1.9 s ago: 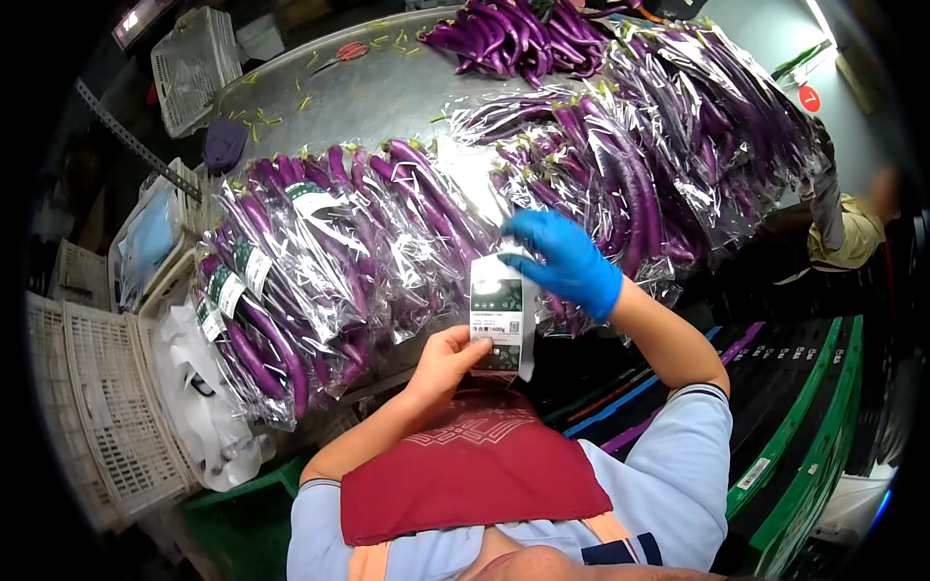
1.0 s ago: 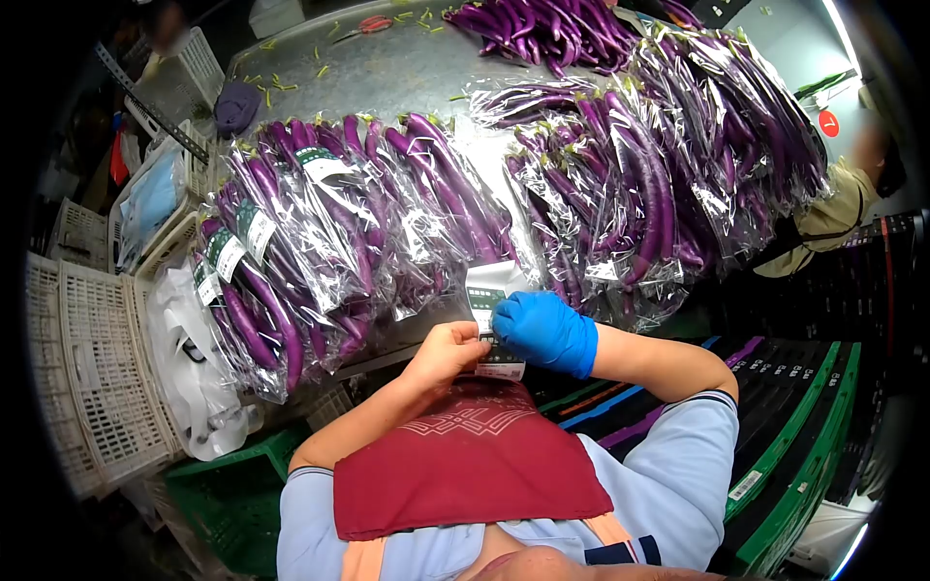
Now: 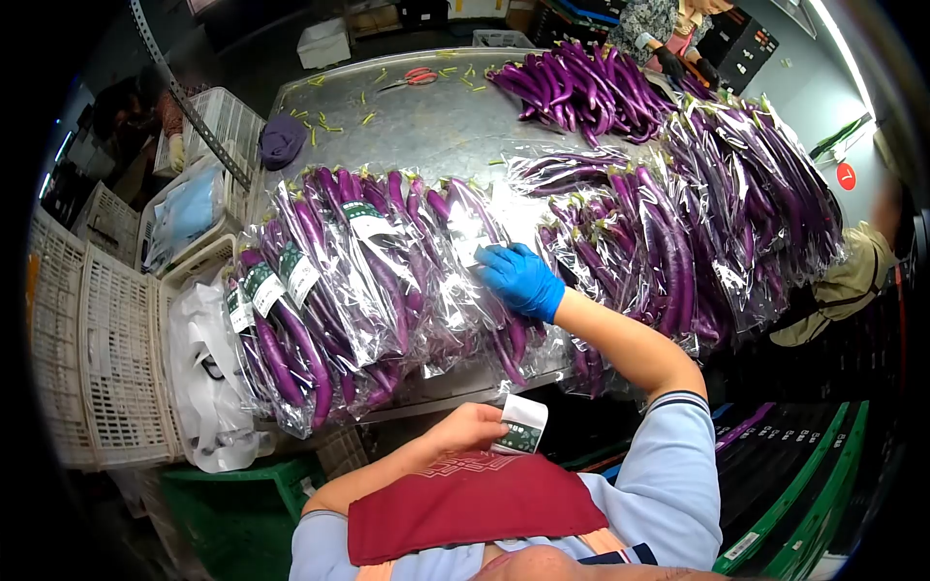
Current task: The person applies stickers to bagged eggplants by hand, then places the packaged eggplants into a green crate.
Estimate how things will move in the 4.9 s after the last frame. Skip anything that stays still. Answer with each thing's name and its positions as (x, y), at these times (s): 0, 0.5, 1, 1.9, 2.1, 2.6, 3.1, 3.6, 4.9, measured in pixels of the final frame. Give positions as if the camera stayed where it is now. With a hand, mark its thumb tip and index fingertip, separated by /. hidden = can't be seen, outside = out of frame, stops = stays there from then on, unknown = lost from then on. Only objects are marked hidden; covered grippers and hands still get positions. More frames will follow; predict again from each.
strip of sticker labels: (520, 424) (538, 431) (533, 432) (532, 404) (527, 401) (532, 424) (518, 427) (535, 433) (559, 406)
bag of eggplants: (663, 244) (661, 250) (573, 245) (481, 270) stops
bag of eggplants: hidden hidden hidden (669, 282) (669, 282) (669, 282) (669, 282) (671, 277) (426, 276)
green and white sticker: hidden hidden hidden (536, 389) (528, 380) (544, 293) (453, 231) stops
left hand: (509, 428)/(519, 427) (524, 436)/(534, 432) (517, 436)/(530, 430) (509, 425)/(521, 419) (510, 417)/(518, 414) (514, 437)/(521, 436) (504, 429)/(510, 426) (522, 436)/(526, 434) (524, 427)/(537, 415)
right hand: (491, 280)/(486, 271) (647, 258)/(669, 226) (570, 246)/(575, 194) (541, 341)/(537, 312) (528, 407)/(530, 391) (551, 259)/(545, 259) (473, 246)/(465, 236) (636, 277)/(654, 238) (564, 350)/(561, 339)

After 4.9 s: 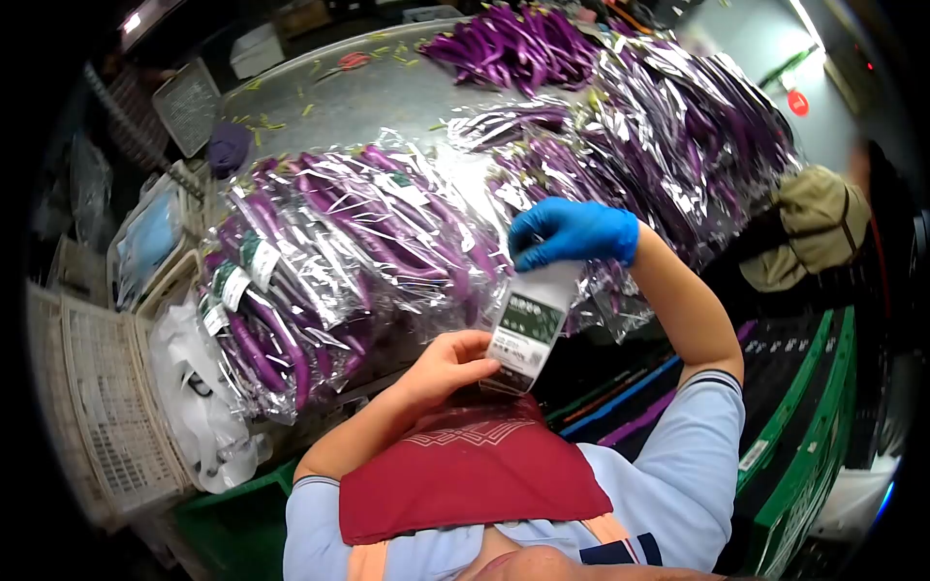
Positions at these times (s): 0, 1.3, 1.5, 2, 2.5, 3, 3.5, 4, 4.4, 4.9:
strip of sticker labels: (526, 331) (516, 339) (521, 341) (499, 358) (520, 346) (516, 357) (497, 360) (482, 388) (516, 350) (494, 365)
bag of eggplants: hidden hidden hidden hidden (641, 180) (609, 195) (377, 139) (304, 287) stops
green and white sticker: (525, 334) (525, 254) (472, 135) (347, 186) stops
green and white sticker: hidden hidden hidden hidden hidden (521, 350) (505, 348) (494, 370) (520, 333) (490, 334)
left hand: (497, 360)/(508, 347) (505, 359)/(511, 358) (506, 369)/(512, 367) (490, 357)/(496, 355) (497, 353)/(507, 347) (497, 382)/(504, 378) (485, 387)/(496, 380) (471, 409)/(485, 394) (496, 387)/(509, 379) (486, 372)/(495, 357)
right hand: (518, 272)/(514, 265) (522, 225)/(516, 224) (476, 109)/(477, 110) (388, 215)/(374, 207) (507, 343)/(490, 328) (589, 210)/(598, 174) (351, 132)/(359, 60) (359, 362)/(340, 321) (534, 255)/(516, 233) (486, 360)/(492, 347)

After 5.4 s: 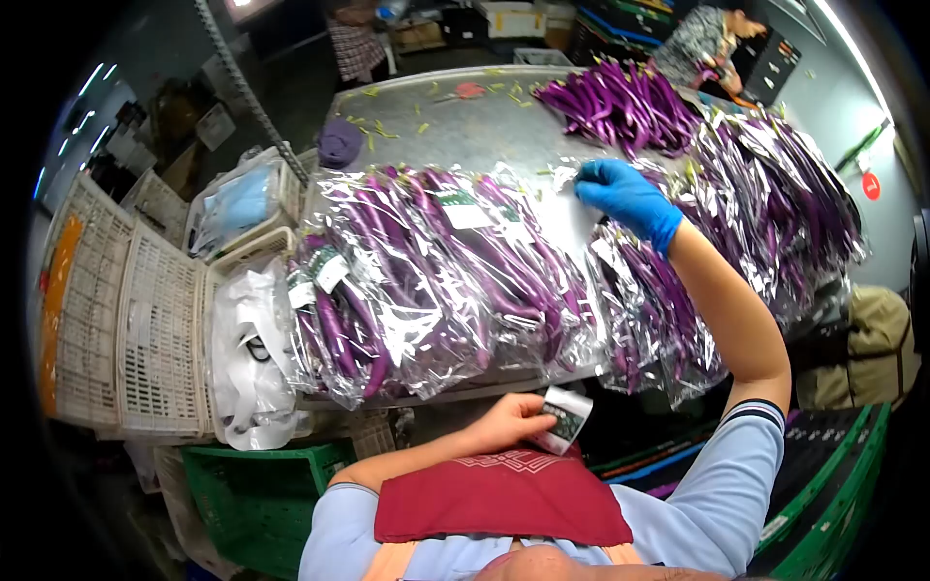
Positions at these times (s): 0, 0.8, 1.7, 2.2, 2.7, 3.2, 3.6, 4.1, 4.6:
strip of sticker labels: (561, 420) (548, 407) (571, 407) (580, 412) (624, 400) (597, 392) (594, 397) (581, 414) (574, 405)
bag of eggplants: hidden hidden (675, 275) (471, 270) (477, 276) stops
green and white sticker: (570, 215) (383, 245) stops
green and white sticker: hidden hidden hidden hidden (614, 405) (600, 375) (607, 369) (554, 137) (429, 210)
left hand: (553, 419)/(562, 415) (537, 413)/(547, 404) (568, 407)/(575, 404) (573, 418)/(580, 409) (606, 398)/(619, 394) (595, 385)/(601, 384) (589, 390)/(594, 391) (577, 405)/(583, 405) (565, 396)/(560, 392)
right hand: (577, 189)/(571, 192) (439, 310)/(427, 296) (670, 271)/(691, 228) (462, 266)/(462, 214) (631, 383)/(623, 367) (616, 353)/(615, 339) (612, 360)/(606, 356) (582, 120)/(579, 119) (498, 239)/(485, 225)

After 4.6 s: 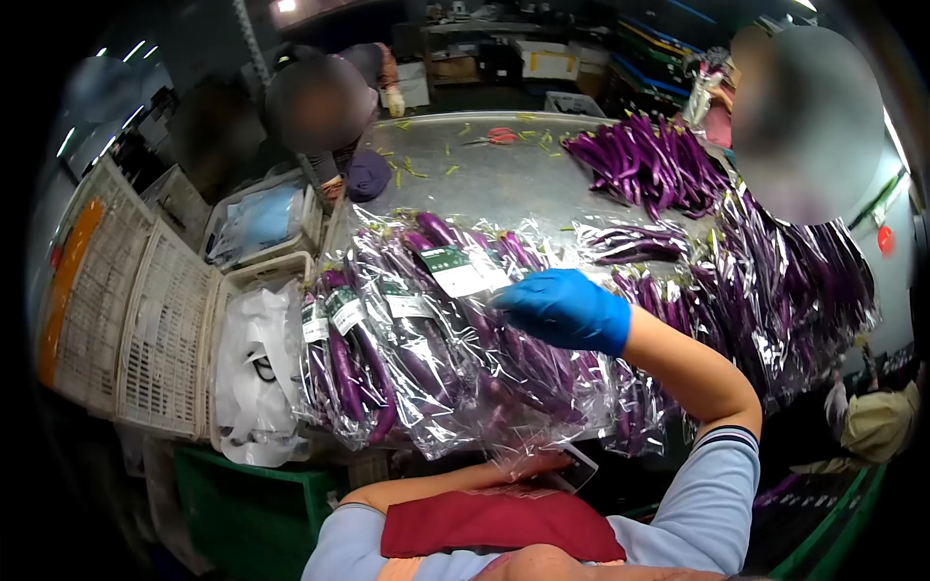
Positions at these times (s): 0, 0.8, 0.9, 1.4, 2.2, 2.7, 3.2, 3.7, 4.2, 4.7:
strip of sticker labels: (574, 469) (592, 483) (595, 484) (601, 468) (612, 452) (598, 463) (595, 467) (610, 472) (605, 475) (626, 454)
bag of eggplants: hidden (647, 348) (643, 346) (661, 361) stops
green and white sticker: hidden hidden hidden hidden (620, 437) (606, 440) (611, 439) (680, 330) (667, 343) (665, 345)
green and white sticker: hidden hidden hidden hidden hidden hidden hidden (599, 489) (601, 485) (625, 459)
left hand: (566, 460)/(561, 454) (588, 479)/(591, 480) (590, 477)/(594, 480) (596, 460)/(602, 461) (597, 454)/(602, 456) (591, 462)/(596, 465) (588, 461)/(592, 463) (598, 479)/(598, 482) (597, 474)/(598, 476) (613, 454)/(619, 452)
right hand: (519, 316)/(507, 301) (644, 354)/(647, 343) (648, 347)/(653, 336) (653, 389)/(654, 382) (619, 428)/(620, 418) (603, 453)/(609, 448) (614, 437)/(609, 433) (693, 313)/(691, 309) (668, 363)/(664, 354) (627, 436)/(621, 427)

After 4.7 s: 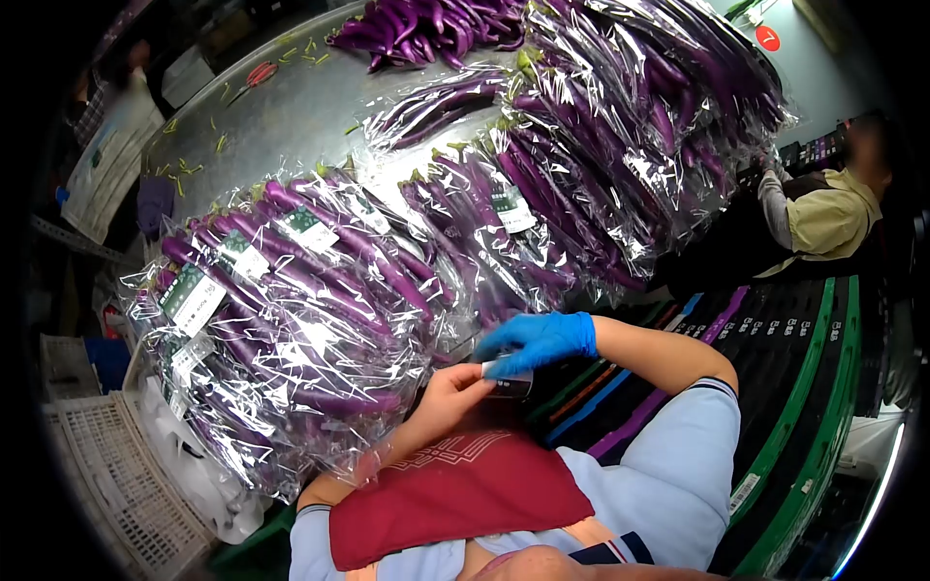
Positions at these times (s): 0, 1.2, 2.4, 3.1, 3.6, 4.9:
strip of sticker labels: (507, 378) (491, 398) (542, 323) (584, 270) (575, 315) (487, 502)
bag of eggplants: (523, 229) (523, 229) (523, 229) (521, 217) (505, 197) hidden
green and white sticker: (509, 385) (489, 313) (477, 156) (468, 150) (447, 233) (459, 264)
left hand: (492, 384)/(500, 375) (478, 420)/(483, 421) (536, 326)/(533, 314) (574, 259)/(570, 252) (587, 255)/(581, 244) (481, 504)/(483, 501)
right hand: (494, 361)/(486, 347) (491, 283)/(487, 284) (507, 137)/(502, 134) (493, 133)/(487, 132) (464, 252)/(459, 246) (450, 402)/(441, 405)

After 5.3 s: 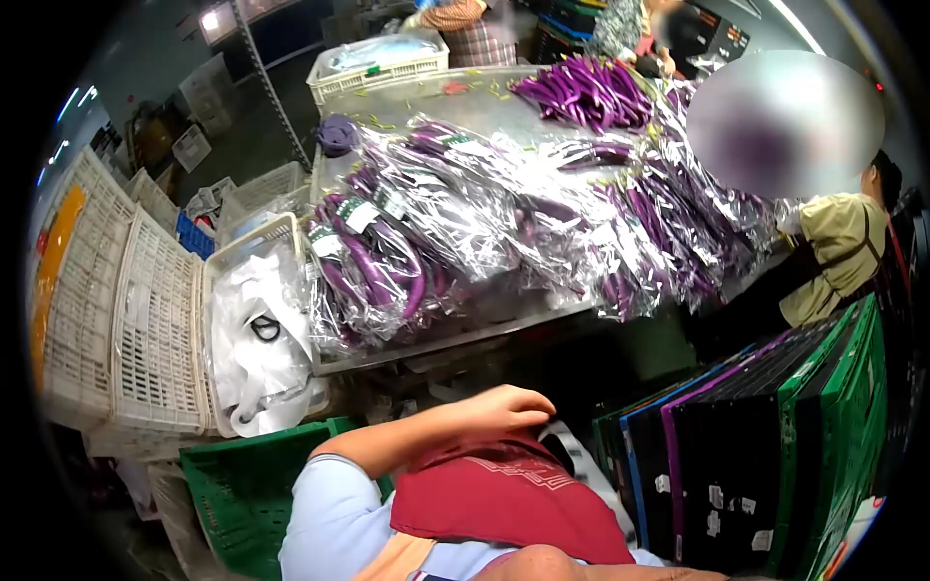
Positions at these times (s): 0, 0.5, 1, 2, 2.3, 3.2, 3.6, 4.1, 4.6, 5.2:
bag of eggplants: hidden hidden hidden (504, 196) (507, 184) (253, 483) (263, 479) (263, 479) (263, 479) hidden
bag of eggplants: (443, 218) (438, 216) (396, 230) (389, 270) (371, 287) (272, 530) (292, 528) (290, 542) (286, 535) hidden
bag of eggplants: (501, 189) (505, 180) (492, 193) (403, 261) (380, 271) (255, 515) (265, 513) (276, 505) (264, 505) hidden
green and white sticker: hidden hidden hidden (476, 160) (477, 139) (233, 484) (246, 486) (246, 486) (246, 486) hidden
green and white sticker: hidden hidden (377, 195) hidden hidden hidden (271, 536) (278, 547) (269, 542) hidden
green and white sticker: (462, 144) (462, 142) (456, 147) hidden hidden (236, 528) (248, 523) (257, 505) (248, 508) hidden
left hand: (544, 415)/(551, 407) (424, 184)/(418, 201) (359, 196)/(380, 198) (382, 231)/(401, 221) (344, 261)/(359, 244) (252, 534)/(255, 527) (274, 528)/(273, 535) (284, 542)/(286, 556) (283, 508)/(275, 508) (335, 262)/(322, 263)
right hand: (599, 503)/(600, 513) (550, 178)/(548, 168) (490, 151)/(481, 153) (486, 175)/(500, 167) (490, 148)/(491, 137) (239, 491)/(233, 480) (270, 501)/(266, 497) (288, 495)/(284, 489) (295, 516)/(286, 512) (438, 176)/(449, 161)

